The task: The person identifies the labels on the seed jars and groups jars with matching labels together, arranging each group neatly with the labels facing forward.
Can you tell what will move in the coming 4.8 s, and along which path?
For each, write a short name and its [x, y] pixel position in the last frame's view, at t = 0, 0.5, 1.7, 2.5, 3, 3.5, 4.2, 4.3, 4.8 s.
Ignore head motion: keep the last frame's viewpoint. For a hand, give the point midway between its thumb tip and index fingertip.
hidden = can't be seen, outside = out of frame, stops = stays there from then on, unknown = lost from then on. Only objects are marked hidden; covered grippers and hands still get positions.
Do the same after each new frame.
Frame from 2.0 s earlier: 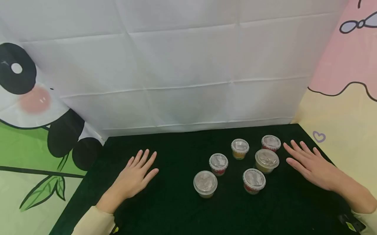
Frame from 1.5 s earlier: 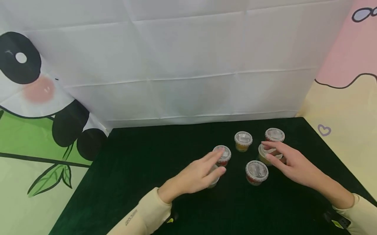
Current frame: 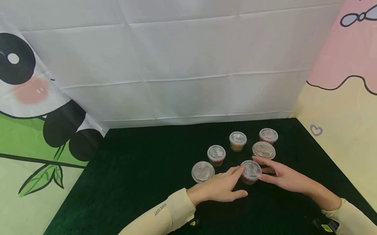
small seed jar with red label: [250, 172] [250, 172] [245, 169] [226, 151] [211, 141] [207, 141] [202, 143] [201, 142] [197, 141]
left hand: [240, 178] [240, 179] [234, 169] [215, 154] [201, 142] [197, 140] [192, 136] [191, 135] [189, 134]
right hand: [250, 165] [249, 166] [244, 162] [224, 147] [210, 135] [206, 133] [201, 132] [201, 131] [197, 133]

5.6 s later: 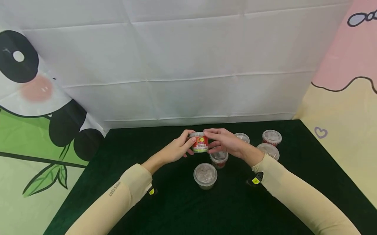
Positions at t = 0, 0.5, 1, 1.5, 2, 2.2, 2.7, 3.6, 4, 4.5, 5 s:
small seed jar with red label: [200, 142] [188, 140] [171, 134] [159, 137] stops
left hand: [190, 135] [179, 133] [164, 131] [150, 136] [148, 132] [148, 133] [149, 133] [148, 133] [161, 132] [190, 170] [193, 175]
right hand: [199, 133] [188, 130] [171, 128] [161, 133] [160, 136] [159, 136] [159, 137] [160, 136] [172, 143] [210, 168] [208, 173]

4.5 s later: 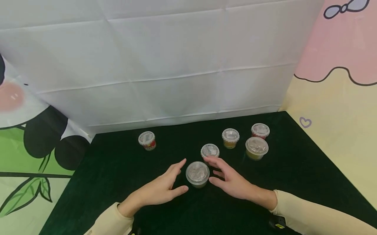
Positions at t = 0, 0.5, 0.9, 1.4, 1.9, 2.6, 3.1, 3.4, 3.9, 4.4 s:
large seed jar with yellow label: [197, 174] [197, 174] [196, 175] [197, 174] [197, 175] [197, 171] [196, 150] [196, 141] [193, 139] [191, 141]
left hand: [182, 170] [186, 175] [186, 177] [187, 177] [187, 177] [188, 171] [187, 151] [186, 142] [181, 135] [177, 133]
right hand: [202, 167] [201, 172] [199, 170] [199, 171] [199, 171] [199, 167] [200, 148] [200, 139] [199, 138] [197, 139]

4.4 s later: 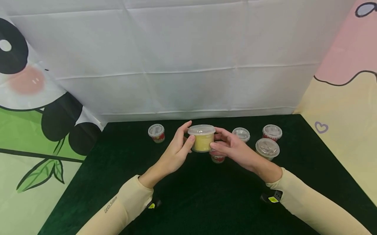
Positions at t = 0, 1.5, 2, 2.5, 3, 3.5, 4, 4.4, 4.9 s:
left hand: [188, 129] [187, 131] [186, 132] [187, 132] [194, 136] [189, 132] [187, 132] [185, 133] [182, 133]

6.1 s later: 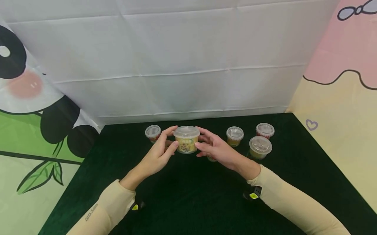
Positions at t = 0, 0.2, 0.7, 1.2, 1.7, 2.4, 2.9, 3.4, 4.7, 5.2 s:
large seed jar with yellow label: [187, 140] [184, 144] [167, 158] [153, 158] [149, 161] stops
left hand: [172, 135] [170, 140] [154, 157] [141, 159] [138, 161] [137, 158] [137, 158] [153, 157] [204, 150] [204, 151]
right hand: [190, 135] [187, 139] [169, 151] [155, 151] [151, 154] [150, 156] [149, 157] [170, 157] [214, 145] [214, 145]

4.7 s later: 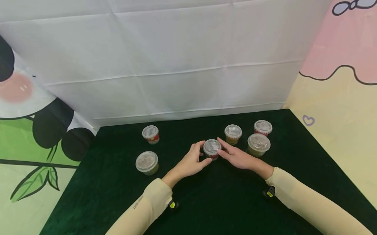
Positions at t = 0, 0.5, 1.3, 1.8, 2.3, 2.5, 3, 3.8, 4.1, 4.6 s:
small seed jar with red label: [212, 149] [212, 150] [212, 150] [212, 150] [205, 147] [199, 145] [191, 145] [190, 140] stops
left hand: [203, 149] [203, 151] [203, 152] [203, 150] [195, 146] [191, 143] [182, 143] [178, 132] stops
right hand: [213, 144] [213, 144] [212, 144] [212, 144] [204, 140] [200, 139] [192, 139] [193, 136] stops

